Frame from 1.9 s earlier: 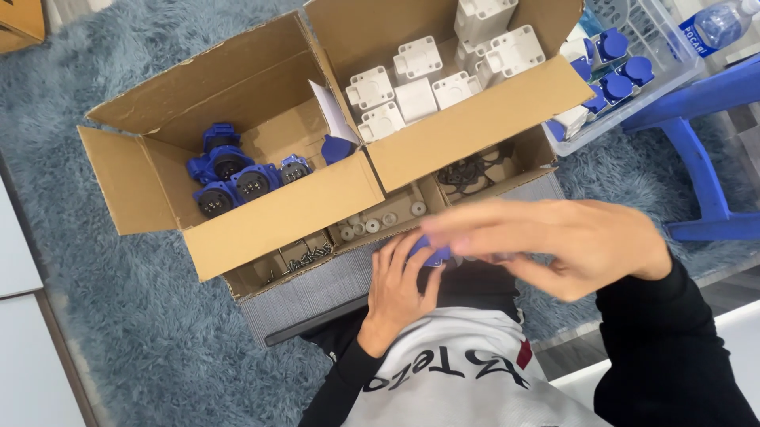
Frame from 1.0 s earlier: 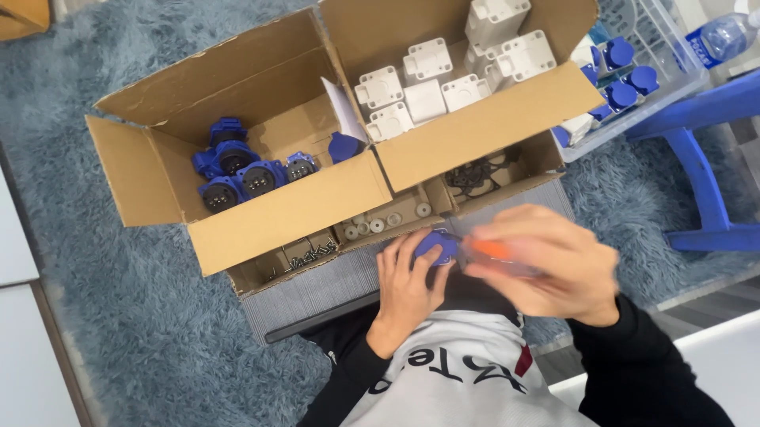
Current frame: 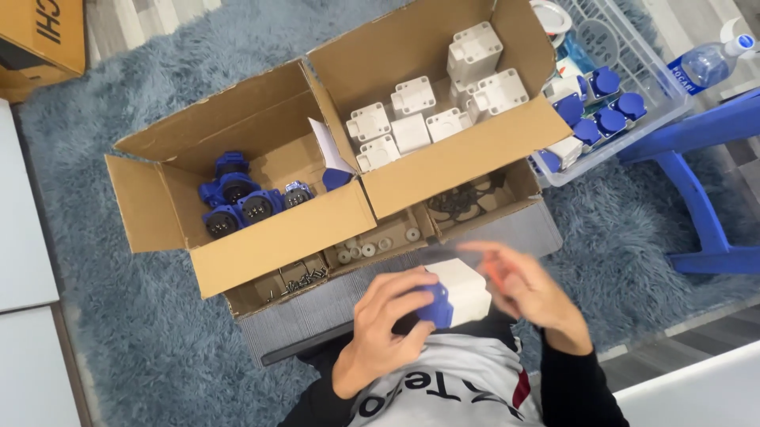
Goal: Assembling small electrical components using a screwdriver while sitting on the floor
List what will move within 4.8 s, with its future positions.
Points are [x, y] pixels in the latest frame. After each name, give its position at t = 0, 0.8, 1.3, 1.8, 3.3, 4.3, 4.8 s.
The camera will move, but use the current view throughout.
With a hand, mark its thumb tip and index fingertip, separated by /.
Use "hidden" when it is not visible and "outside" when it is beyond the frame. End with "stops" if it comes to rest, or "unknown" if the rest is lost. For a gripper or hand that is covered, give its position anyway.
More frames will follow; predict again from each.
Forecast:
orange-handled screwdriver: [496, 279] [467, 287] [473, 287] [466, 283] [529, 261] [524, 272] [496, 307]
assembled blue and white socket box: [451, 294] [408, 296] [417, 297] [419, 295] [481, 253] [477, 268] [438, 290]
left hand: [431, 310]/[429, 296] [421, 321]/[397, 267] [435, 347]/[399, 253] [422, 312]/[425, 285] [480, 277]/[466, 241] [466, 283]/[476, 257] [411, 305]/[420, 298]
right hand: [504, 278]/[459, 247] [440, 328]/[427, 246] [442, 329]/[428, 259] [439, 311]/[424, 264] [506, 292]/[496, 233] [483, 304]/[481, 244] [463, 323]/[453, 277]

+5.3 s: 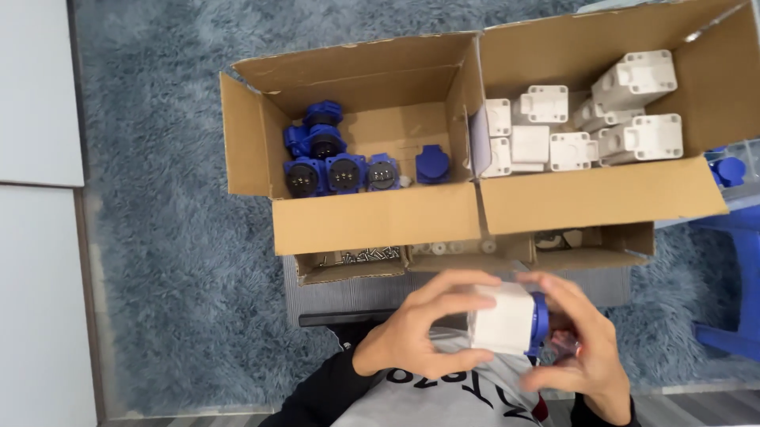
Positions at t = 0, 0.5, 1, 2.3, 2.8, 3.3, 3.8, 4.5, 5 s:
orange-handled screwdriver: [563, 344] [578, 341] [645, 332] hidden [671, 262] [554, 276] [514, 279] [522, 279] [522, 279]
assembled blue and white socket box: [508, 319] [537, 300] [601, 306] hidden hidden hidden hidden hidden hidden
blue socket insert with flip lid: [432, 164] [432, 164] [432, 164] [432, 164] [432, 164] [425, 164] [434, 150] [433, 334] [448, 303]
left hand: [486, 357]/[491, 303] [536, 324]/[533, 270] [541, 326]/[567, 338] [516, 401]/[517, 395] [434, 373]/[443, 352] [422, 158]/[419, 137] [417, 169]/[414, 156] [443, 350]/[463, 351] [462, 321]/[469, 319]
right hand: [524, 389]/[543, 280] [554, 341]/[545, 303] [601, 338]/[616, 283] [712, 149]/[711, 146] [662, 259]/[677, 248] [531, 291]/[530, 277] [524, 320]/[516, 297] [557, 225]/[560, 219] [567, 218]/[571, 194]

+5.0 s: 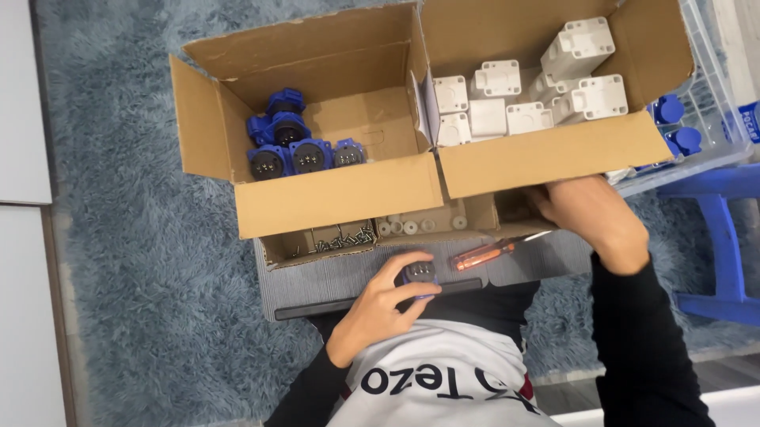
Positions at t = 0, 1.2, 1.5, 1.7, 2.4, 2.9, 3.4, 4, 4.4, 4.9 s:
blue socket insert with flip lid: [418, 279] [423, 264] [417, 259] stops
black rubber gasket: hidden [454, 277] [424, 287] [424, 285] [421, 268] stops
left hand: [432, 295]/[439, 291] [425, 285]/[423, 266] [421, 299]/[412, 265] [406, 286]/[414, 283] [404, 271]/[411, 275] [401, 271]/[407, 274] [406, 272]/[409, 272] [406, 275]/[407, 272] [399, 279]/[405, 279] [413, 288]/[401, 258]
right hand: [528, 187]/[531, 164] [470, 274]/[467, 269] [447, 280]/[442, 271] [438, 280]/[438, 262] [436, 270]/[431, 270] [432, 266]/[427, 267] [431, 263]/[427, 263] [432, 268]/[429, 268] [439, 269]/[429, 272] [451, 266]/[442, 263]

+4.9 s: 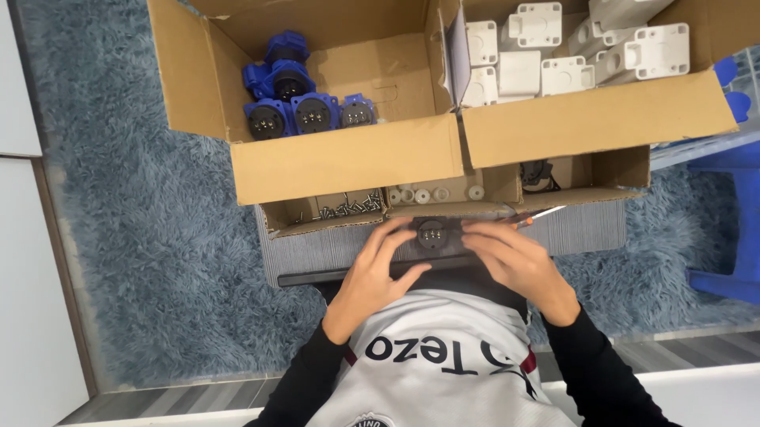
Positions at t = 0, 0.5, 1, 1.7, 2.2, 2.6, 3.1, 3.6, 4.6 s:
blue socket insert with flip lid: [432, 235] [435, 235] [420, 258] [415, 256] [408, 262] [395, 277] [422, 279] [428, 281] [430, 283]
white plastic socket housing: [654, 52] [654, 52] [654, 52] [651, 50] [645, 147] [473, 270] [443, 262] [447, 268] [429, 251]
black rubber gasket: [432, 246] [435, 246] [421, 268] [416, 257] [409, 263] [400, 277] hidden hidden hidden
left hand: [427, 265]/[416, 232] [434, 259]/[425, 224] [433, 279]/[406, 246] [431, 276]/[403, 240] [425, 283]/[393, 244] [412, 304]/[390, 253] [433, 310]/[425, 263] [443, 332]/[428, 258] [433, 302]/[414, 234]
right hand: [470, 243]/[460, 240] [467, 243]/[463, 238] [604, 215]/[590, 216] [589, 71]/[635, 32] [657, 195]/[718, 87] [475, 303]/[470, 235] [435, 294]/[425, 240] [437, 302]/[430, 243] [444, 295]/[434, 239]

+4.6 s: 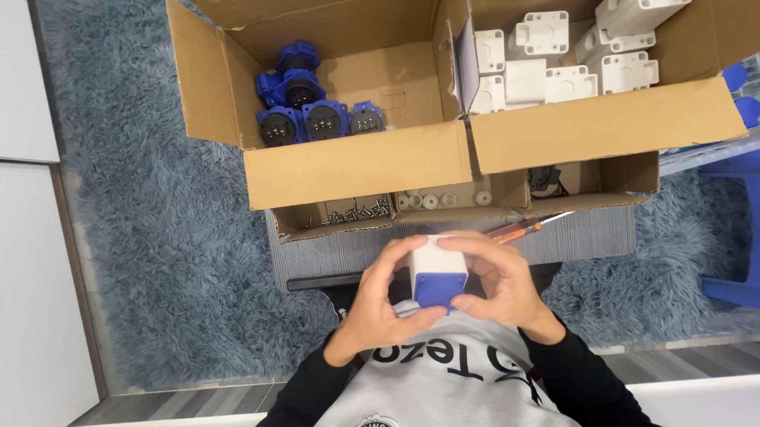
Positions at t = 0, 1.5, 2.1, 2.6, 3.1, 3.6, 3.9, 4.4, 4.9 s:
blue socket insert with flip lid: [439, 289] [353, 294] [359, 284] [390, 281] [405, 293] [418, 302] [415, 310] [411, 299] [410, 293]
white plastic socket housing: [438, 257] [379, 267] [384, 255] [410, 246] [410, 251] [419, 260] [413, 267] [414, 259] [418, 258]
small white threaded cap: hidden hidden [482, 267] [464, 262] [454, 260] [461, 260] [454, 261] [454, 266] [454, 271]
left hand: [443, 308]/[423, 240] [354, 291]/[374, 242] [376, 293]/[380, 225] [422, 292]/[401, 209] [447, 307]/[403, 213] [451, 311]/[402, 222] [448, 316]/[397, 238] [442, 313]/[399, 231] [437, 308]/[408, 234]
right hand: [453, 301]/[443, 245] [409, 221]/[421, 225] [464, 273]/[468, 262] [460, 275]/[467, 261] [454, 267]/[457, 261] [460, 265]/[460, 262] [454, 271]/[455, 255] [449, 270]/[451, 269] [453, 268]/[452, 272]

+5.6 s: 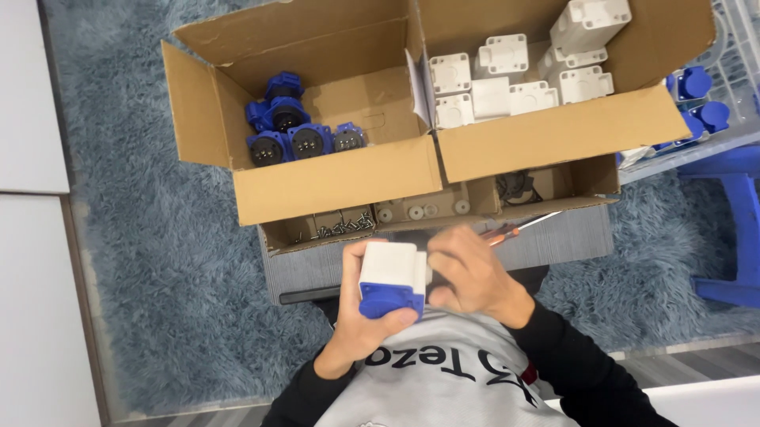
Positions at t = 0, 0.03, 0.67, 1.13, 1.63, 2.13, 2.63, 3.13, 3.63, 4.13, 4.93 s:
orange-handled screwdriver: [502, 235] [502, 235] [502, 235] [487, 237] [573, 311] [300, 275] [280, 258] [412, 254] [476, 236] [501, 233] [566, 246]
blue socket insert with flip lid: [391, 301] [390, 303] [402, 298] [419, 275] [425, 262] [424, 257] [418, 257] [418, 257] [418, 257] [418, 257] [432, 249]
white plastic socket housing: [393, 264] [393, 266] [412, 273] [421, 251] [418, 245] [407, 264] [395, 260] [395, 260] [395, 260] [395, 260] hidden
small white threaded cap: [429, 272] [428, 274] [436, 283] [438, 256] hidden hidden hidden hidden hidden hidden hidden
small metal screw: hidden hidden hidden hidden hidden hidden hidden [319, 234] [338, 235] [367, 252] [448, 259]
left hand: [413, 312]/[383, 248] [414, 313]/[384, 250] [427, 315]/[407, 265] [430, 284]/[417, 245] [438, 279]/[417, 240] [435, 273]/[411, 232] [424, 287]/[391, 239] [314, 257]/[290, 237] [334, 241]/[333, 232] [362, 252]/[363, 243] [423, 273]/[444, 259]
right hand: [435, 304]/[437, 265] [435, 303]/[436, 268] [439, 289]/[457, 292] [485, 248]/[480, 236] [592, 320]/[605, 282] [429, 264]/[420, 240] [372, 241]/[380, 229] [501, 241]/[530, 216] [559, 226]/[587, 204] [567, 231]/[608, 192] [599, 263]/[657, 219]

